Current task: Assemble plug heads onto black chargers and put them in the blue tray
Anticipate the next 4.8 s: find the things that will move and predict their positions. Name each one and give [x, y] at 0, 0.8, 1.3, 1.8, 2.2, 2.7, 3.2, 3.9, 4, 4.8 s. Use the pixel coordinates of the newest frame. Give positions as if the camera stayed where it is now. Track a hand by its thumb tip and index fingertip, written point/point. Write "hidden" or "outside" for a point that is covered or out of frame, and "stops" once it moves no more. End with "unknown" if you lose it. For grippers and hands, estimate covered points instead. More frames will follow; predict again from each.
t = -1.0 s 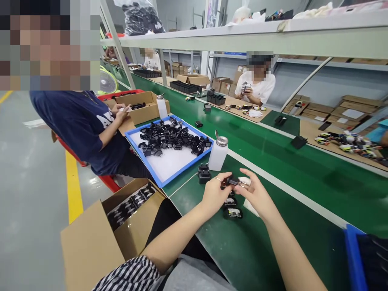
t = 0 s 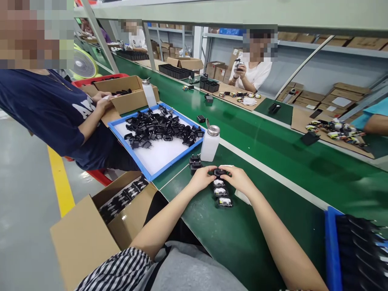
black charger body: [219, 184] [219, 184] [219, 184] [219, 184] [219, 184] [219, 184] [225, 175] stops
black charger body: [219, 174] [224, 171] [225, 170] [208, 179] [202, 174] stops
black plug head: [221, 171] [224, 168] [226, 167] [213, 170] [202, 172] [202, 172] hidden hidden hidden hidden
black plug head: hidden hidden hidden hidden [168, 137] [194, 146] [223, 174] [222, 176] [222, 176] [226, 175]
left hand: [214, 176]/[217, 167] [219, 172]/[220, 168] [221, 175]/[223, 169] [202, 181]/[205, 180] [165, 138]/[167, 134] [190, 148]/[191, 148] [221, 181]/[221, 181] [218, 184]/[220, 171] [219, 184]/[221, 172] [222, 183]/[220, 177]
right hand: [222, 174]/[216, 168] [224, 173]/[219, 165] [226, 173]/[223, 171] [218, 174]/[213, 166] [231, 175]/[226, 170] [226, 161]/[221, 158] [224, 181]/[222, 174] [226, 179]/[223, 176] [226, 180]/[223, 177] [226, 183]/[224, 180]

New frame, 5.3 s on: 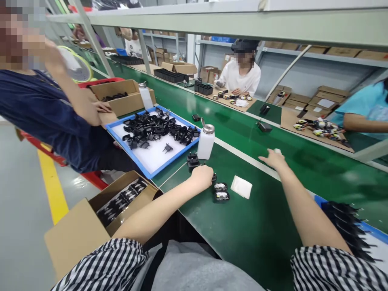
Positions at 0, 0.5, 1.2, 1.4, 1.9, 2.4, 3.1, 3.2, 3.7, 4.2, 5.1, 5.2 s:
black charger body: [213, 178] [197, 181] [197, 181] hidden hidden hidden hidden hidden hidden hidden hidden hidden
black charger body: [243, 145] [269, 158] [219, 166] [228, 159] [228, 164] [228, 164] [226, 163] [226, 163] [230, 163] [228, 167] stops
black plug head: [210, 174] [197, 178] [197, 178] hidden hidden hidden hidden hidden hidden hidden hidden hidden
black plug head: [168, 148] [168, 148] [185, 143] [227, 158] [225, 163] [226, 162] [225, 162] [225, 162] [226, 164] [227, 166] hidden hidden
left hand: [208, 180]/[208, 177] [186, 183]/[184, 175] [183, 147]/[183, 144] [221, 160]/[220, 159] [223, 168]/[220, 163] [221, 171]/[222, 164] [221, 173]/[218, 169] [221, 172]/[218, 167] [221, 170]/[223, 165] stops
right hand: [257, 156]/[265, 150] [261, 158]/[263, 153] [224, 160]/[226, 145] [226, 162]/[219, 152] [225, 166]/[219, 162] [225, 169]/[221, 165] [225, 169]/[221, 167] [225, 169]/[221, 166] [225, 168]/[220, 164] [223, 172]/[224, 168] [222, 170]/[223, 169] [226, 168]/[226, 168]

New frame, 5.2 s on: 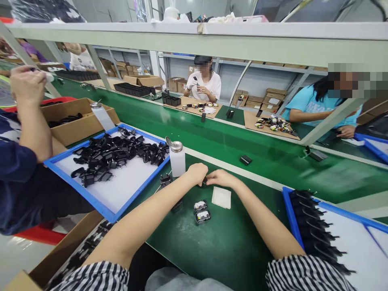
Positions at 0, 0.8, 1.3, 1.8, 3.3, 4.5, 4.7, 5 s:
white wiping cloth: [221, 197] [221, 197] [221, 197] [221, 197] [197, 190] [216, 188] stops
black charger body: [204, 181] [176, 205] [176, 205] [176, 205] [176, 205] hidden hidden hidden
black charger body: [246, 160] [217, 165] [195, 182] [193, 194] hidden [204, 184] stops
black plug head: hidden hidden hidden [107, 177] [152, 204] [197, 183] [202, 181] [205, 182]
left hand: [199, 186]/[202, 178] [152, 171]/[153, 161] [159, 175]/[158, 170] [109, 181]/[105, 172] [159, 192]/[156, 198] [200, 194]/[200, 184] [199, 192]/[199, 180] [203, 191]/[200, 184]
right hand: [204, 183]/[204, 182] [214, 170]/[215, 160] [192, 185]/[196, 176] [198, 195]/[193, 182] [195, 191]/[194, 190] [209, 180]/[207, 177] [206, 183]/[201, 180] [206, 188]/[201, 180]

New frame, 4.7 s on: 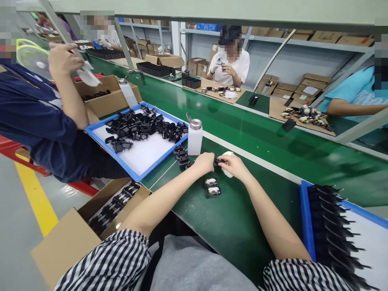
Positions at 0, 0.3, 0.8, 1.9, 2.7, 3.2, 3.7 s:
row of assembled black chargers: [183, 158] [183, 158] [183, 158] [185, 172] [182, 167] hidden outside
black charger body: [218, 162] [220, 164] [220, 163] [195, 183] [188, 180] [257, 206] outside
black plug head: [216, 161] [219, 163] [219, 162] [195, 181] [188, 178] [255, 210] outside
left hand: [213, 170]/[213, 160] [216, 170]/[214, 164] [219, 171]/[215, 163] [199, 190]/[179, 170] [192, 189]/[181, 158] unknown
right hand: [220, 163]/[215, 160] [219, 168]/[215, 160] [220, 168]/[217, 165] [204, 179]/[195, 166] [194, 188]/[190, 152] [245, 220]/[318, 117] outside

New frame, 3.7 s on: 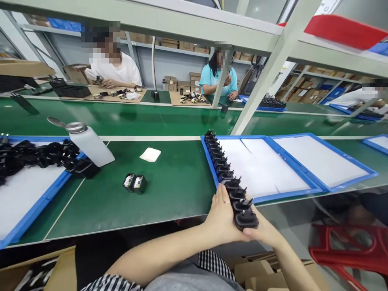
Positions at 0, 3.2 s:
left hand: [250, 233]/[225, 180] [124, 183]/[111, 174]
right hand: [244, 221]/[243, 181] [168, 142]/[160, 131]

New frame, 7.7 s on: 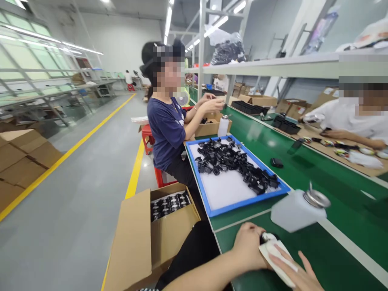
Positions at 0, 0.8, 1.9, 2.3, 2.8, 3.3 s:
white wiping cloth: hidden [329, 289] [326, 273] [326, 273] [315, 265] [284, 264]
black charger body: [276, 162] [276, 162] [384, 215] [295, 278] [281, 270] hidden
left hand: [278, 265]/[269, 234] [275, 261]/[265, 230] [298, 280]/[284, 221] outside/[259, 218] [282, 284]/[261, 215] [277, 277]/[262, 214]

